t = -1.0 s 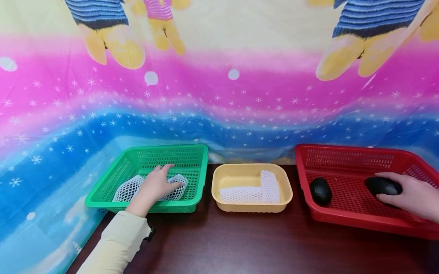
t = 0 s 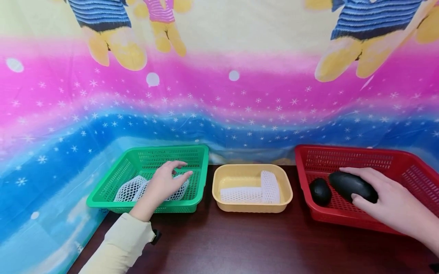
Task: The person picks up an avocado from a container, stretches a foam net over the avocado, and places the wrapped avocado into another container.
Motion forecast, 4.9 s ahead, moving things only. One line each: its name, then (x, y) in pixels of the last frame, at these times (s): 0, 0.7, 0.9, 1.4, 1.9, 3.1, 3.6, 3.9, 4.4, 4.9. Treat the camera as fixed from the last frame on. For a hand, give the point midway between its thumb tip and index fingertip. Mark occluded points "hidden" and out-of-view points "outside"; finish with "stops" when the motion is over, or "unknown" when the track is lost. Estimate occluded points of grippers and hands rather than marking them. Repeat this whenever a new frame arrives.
dark green avocado: (353, 187) (323, 201) (314, 206) (295, 225) (281, 237) (269, 244) (266, 246) (266, 248) stops
white foam net: (241, 195) (241, 195) (241, 195) (241, 195) (241, 195) (250, 195) (248, 195) (248, 195) (247, 189) (248, 180)
left hand: (191, 169) (207, 172) (214, 174) (233, 181) (242, 187) (250, 196) (248, 195) (248, 195) (245, 188) (247, 180)
right hand: (349, 186) (319, 199) (309, 204) (290, 224) (276, 237) (264, 247) (262, 248) stops

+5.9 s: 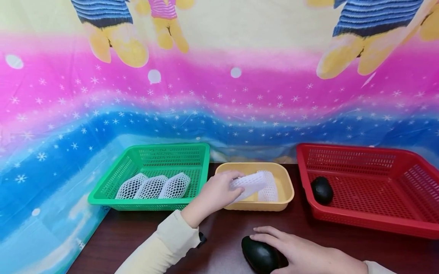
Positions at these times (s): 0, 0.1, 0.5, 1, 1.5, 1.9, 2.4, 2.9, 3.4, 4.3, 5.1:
dark green avocado: (262, 254) (262, 255) (253, 260) (249, 261) stops
white foam net: (247, 186) (247, 187) (244, 191) (242, 198) (241, 199) (238, 201) (237, 206) (243, 216) (241, 224) (241, 222) (234, 222)
left hand: (247, 185) (247, 185) (244, 189) (245, 195) (242, 196) (240, 198) (239, 204) (246, 213) (244, 215) (234, 211) (236, 211)
right hand: (262, 255) (262, 256) (261, 258) (257, 266) (257, 263) (260, 247) (270, 215) (256, 226) (256, 229) (261, 225) (253, 229)

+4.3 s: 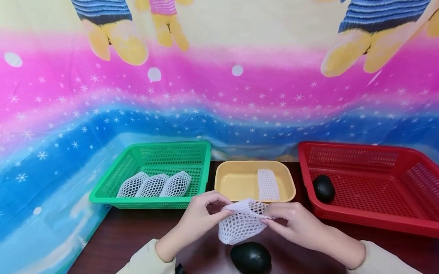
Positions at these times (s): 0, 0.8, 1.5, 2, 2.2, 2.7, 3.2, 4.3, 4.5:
white foam net: (242, 222) (235, 222) (235, 221) (238, 218) (237, 217) (224, 210) (217, 214) (221, 219) (222, 219)
left hand: (236, 211) (237, 211) (228, 205) (245, 218) (244, 217) (228, 209) (221, 213) (223, 221) (226, 220)
right hand: (262, 225) (255, 229) (258, 231) (252, 227) (251, 223) (260, 213) (263, 243) (253, 260) (257, 258)

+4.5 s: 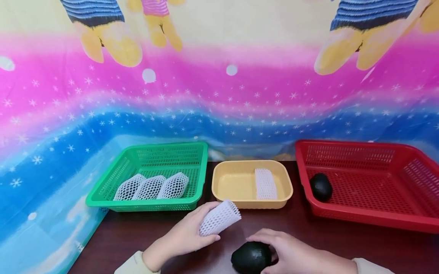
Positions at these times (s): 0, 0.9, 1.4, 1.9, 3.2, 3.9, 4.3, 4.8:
dark green avocado: (251, 258) (268, 213) (258, 217) (253, 216) (247, 218) (244, 217) (242, 212) (213, 180)
white foam net: (219, 219) (226, 214) (236, 217) (238, 217) (248, 218) (246, 217) (244, 212) (215, 178)
left hand: (223, 220) (227, 214) (240, 216) (245, 218) (249, 221) (249, 220) (247, 213) (216, 180)
right hand: (254, 258) (272, 216) (261, 217) (263, 217) (261, 216) (262, 218) (260, 210) (298, 176)

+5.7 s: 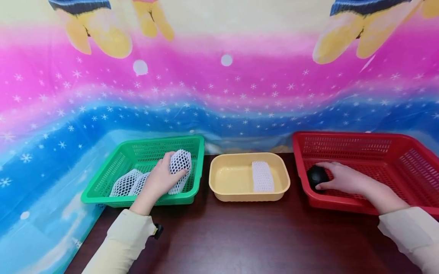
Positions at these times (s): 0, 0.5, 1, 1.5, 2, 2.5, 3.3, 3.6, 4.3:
dark green avocado: (180, 164) (187, 169) (185, 173) (185, 174) (187, 176) (186, 176) (183, 180) stops
dark green avocado: (317, 177) (315, 176) (316, 177) (314, 178) (315, 179) (319, 179) (323, 174) (320, 177) (289, 201)
white foam net: (180, 164) (187, 169) (185, 173) (185, 174) (187, 176) (186, 176) (183, 180) stops
left hand: (182, 161) (189, 166) (188, 172) (190, 174) (191, 178) (190, 175) (191, 161) (196, 160) (217, 161)
right hand: (320, 177) (312, 178) (313, 181) (313, 180) (314, 182) (316, 180) (318, 173) (315, 175) (287, 200)

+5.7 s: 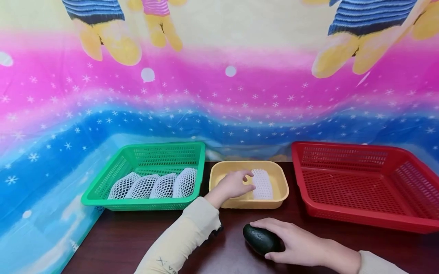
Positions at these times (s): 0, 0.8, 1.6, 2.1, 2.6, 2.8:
white foam net: (262, 184) (262, 183) (258, 177) (254, 176) (248, 178) (244, 182)
left hand: (257, 183) (260, 184) (251, 180) (245, 181) (238, 183) (234, 188)
right hand: (259, 241) (256, 244) (255, 240) (254, 235) (263, 211) (270, 201)

